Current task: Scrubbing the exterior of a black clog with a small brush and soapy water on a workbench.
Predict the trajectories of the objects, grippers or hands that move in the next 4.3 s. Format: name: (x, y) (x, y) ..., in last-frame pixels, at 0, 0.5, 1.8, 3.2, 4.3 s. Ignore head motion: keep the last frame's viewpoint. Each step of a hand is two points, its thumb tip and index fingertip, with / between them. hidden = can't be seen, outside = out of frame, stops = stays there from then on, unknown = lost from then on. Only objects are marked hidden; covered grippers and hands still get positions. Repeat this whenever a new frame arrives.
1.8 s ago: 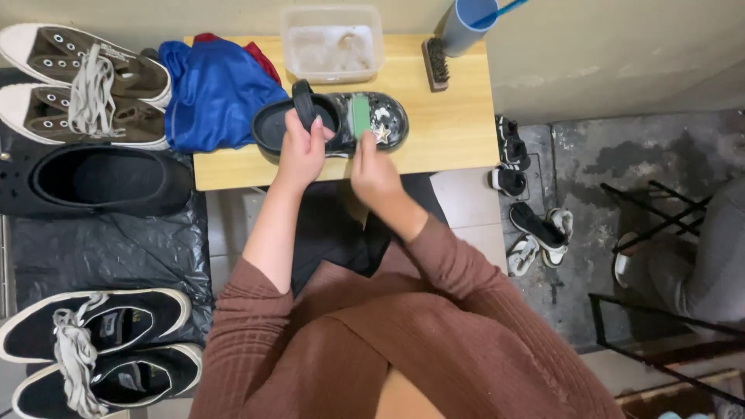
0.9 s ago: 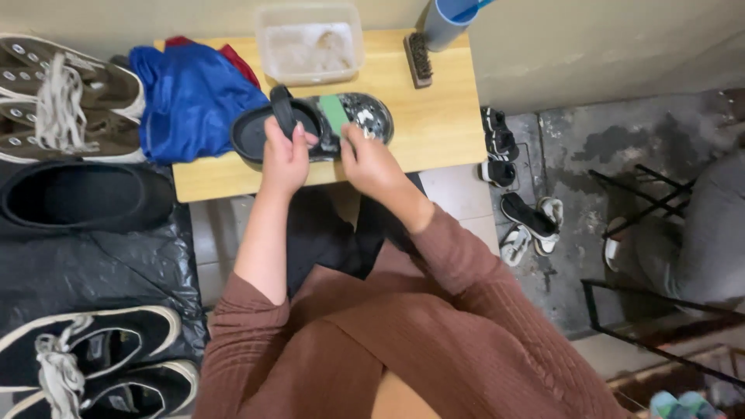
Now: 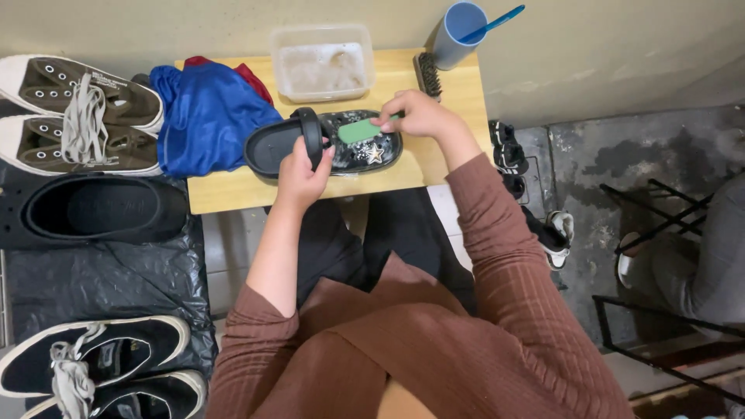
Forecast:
small green scrub brush: (361, 130) (393, 149) (394, 120) (355, 169) (355, 175)
left hand: (330, 151)/(320, 142) (335, 150)/(323, 159) (333, 148)/(323, 158) (325, 142)/(324, 142) (328, 145)/(327, 144)
right hand: (383, 132)/(379, 123) (404, 175)/(403, 169) (396, 145)/(398, 136) (377, 185)/(363, 176) (384, 188)/(371, 179)

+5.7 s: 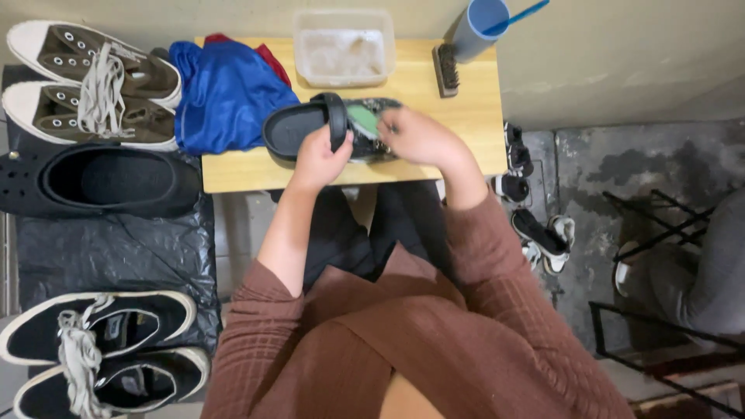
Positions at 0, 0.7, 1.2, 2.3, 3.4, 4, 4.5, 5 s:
black clog with charms: (335, 129) (340, 129) (342, 130) (342, 128) (342, 128) (340, 127) (341, 128) (354, 149)
small green scrub brush: (365, 120) (365, 94) (379, 98) (414, 148) (389, 113) (402, 123) (421, 133) (428, 150)
left hand: (348, 137)/(343, 144) (348, 134)/(344, 126) (348, 135)/(347, 126) (356, 134)/(344, 113) (351, 133)/(342, 132) (352, 136)/(341, 130) (353, 148)/(339, 144) (349, 143)/(329, 158)
right hand: (382, 134)/(387, 143) (377, 104)/(374, 111) (391, 103)/(396, 109) (411, 170)/(412, 169) (397, 135)/(397, 127) (417, 139)/(417, 135) (429, 154)/(430, 150) (441, 163)/(439, 142)

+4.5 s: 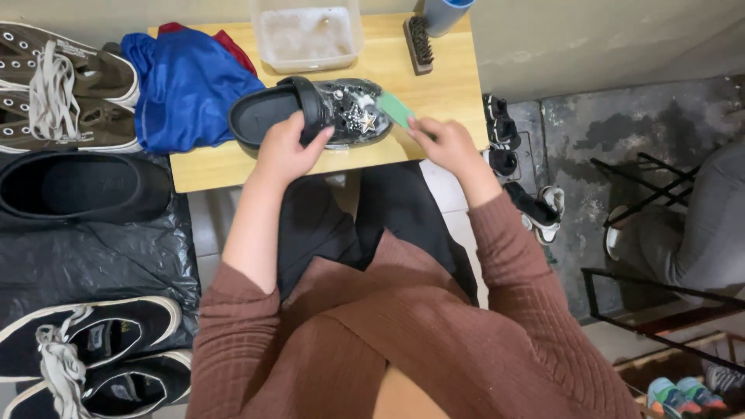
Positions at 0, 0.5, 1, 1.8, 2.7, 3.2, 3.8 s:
black clog with charms: (311, 113) (326, 135) (322, 126) stops
small green scrub brush: (397, 112) (402, 129) (392, 118) (362, 146) (399, 132) (400, 117) (399, 120)
left hand: (326, 134)/(311, 130) (319, 129)/(301, 146) (308, 102)/(289, 119) (306, 101)/(290, 119) (307, 101)/(288, 119) (307, 102)/(289, 120) (308, 109)/(289, 127)
right hand: (407, 133)/(408, 129) (418, 142)/(413, 120) (415, 126)/(416, 124) (379, 151)/(379, 144) (417, 140)/(418, 132) (415, 136)/(416, 133) (413, 142)/(415, 149)

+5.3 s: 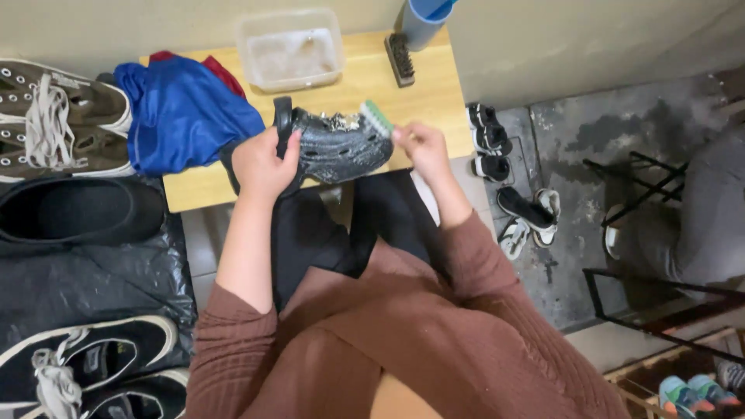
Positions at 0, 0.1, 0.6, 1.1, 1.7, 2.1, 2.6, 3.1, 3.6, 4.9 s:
black clog with charms: (311, 149) (311, 147) (311, 167) (305, 140) (305, 140) (302, 139) stops
small green scrub brush: (378, 120) (379, 112) (387, 132) (368, 102) (364, 107) (338, 105) (330, 104) (342, 106) (315, 115) (302, 110)
left hand: (301, 134)/(282, 154) (300, 131)/(281, 152) (326, 171)/(297, 172) (325, 167)/(297, 173) (324, 165)/(301, 168) (324, 163)/(302, 168) (324, 161)/(298, 167) (325, 161)/(302, 164) (308, 159)/(281, 143) (310, 164)/(306, 162)
right hand: (392, 130)/(395, 135) (390, 125)/(393, 130) (403, 144)/(405, 150) (378, 119)/(376, 114) (380, 116)/(377, 113) (354, 116)/(351, 115) (346, 117)/(345, 112) (357, 120)/(357, 117) (326, 130)/(329, 133) (313, 120)/(319, 124)

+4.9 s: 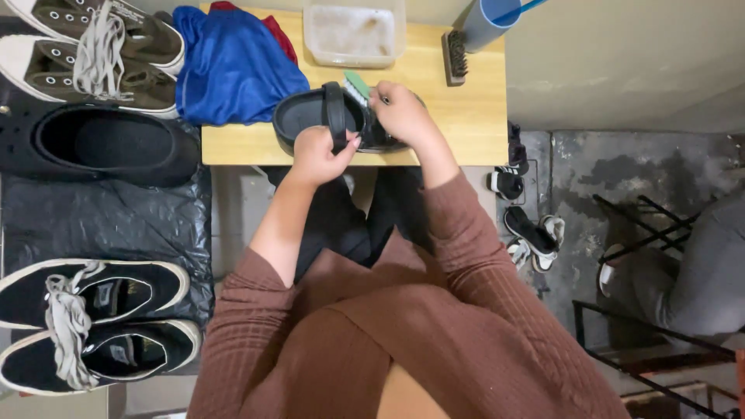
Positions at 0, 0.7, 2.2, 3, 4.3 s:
small green scrub brush: (359, 88) (373, 144) (380, 115) (421, 114) (434, 115)
right hand: (368, 100)/(371, 105) (364, 179)/(373, 160) (372, 144)/(376, 136) (432, 143)/(429, 133) (441, 131)/(441, 128)

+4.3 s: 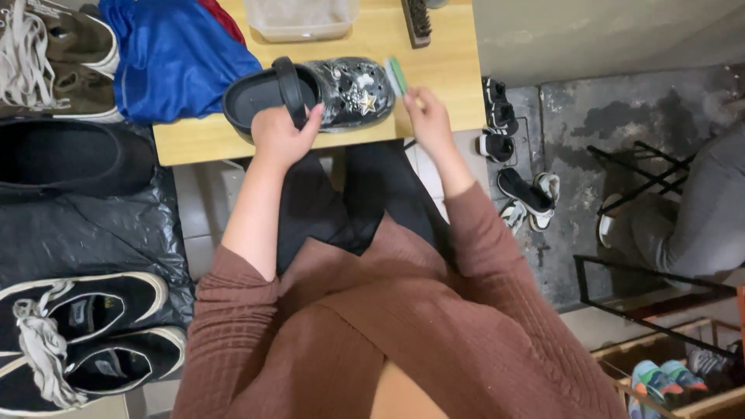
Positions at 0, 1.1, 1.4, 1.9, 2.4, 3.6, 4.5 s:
small green scrub brush: (397, 79) (393, 90) (380, 54) (387, 56) (387, 79) (342, 131) (335, 130)
left hand: (321, 108)/(303, 129) (319, 104)/(302, 124) (319, 103)/(302, 125) (317, 104)/(306, 123) (316, 101)/(300, 126) (313, 102)/(299, 122) (316, 105)/(313, 116)
right hand: (407, 95)/(407, 93) (394, 118)/(392, 110) (388, 77)/(386, 70) (393, 82)/(392, 72) (384, 114)/(388, 99) (372, 141)/(353, 134) (365, 141)/(351, 135)

